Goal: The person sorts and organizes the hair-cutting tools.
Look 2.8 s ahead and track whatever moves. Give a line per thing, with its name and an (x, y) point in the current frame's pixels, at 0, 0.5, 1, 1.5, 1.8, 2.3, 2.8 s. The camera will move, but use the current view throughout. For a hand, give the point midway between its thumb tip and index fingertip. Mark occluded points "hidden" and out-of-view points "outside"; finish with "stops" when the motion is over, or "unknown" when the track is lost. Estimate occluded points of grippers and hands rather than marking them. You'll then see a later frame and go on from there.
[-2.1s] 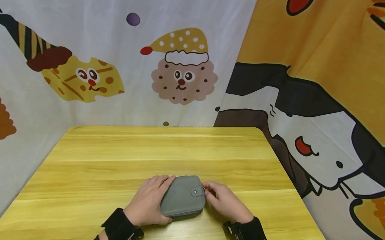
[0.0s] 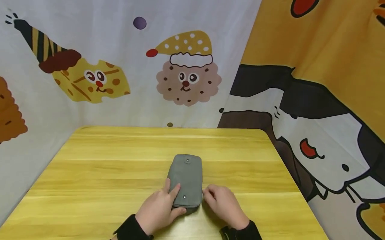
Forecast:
gray zippered case: (185, 181) (186, 182) (184, 179) (191, 196) (183, 186) (180, 183) (177, 183)
left hand: (186, 201) (205, 195) (206, 190) (191, 197) (186, 186) (183, 183) (169, 185)
right hand: (207, 196) (209, 187) (207, 201) (214, 188) (212, 192) (199, 201) (203, 197)

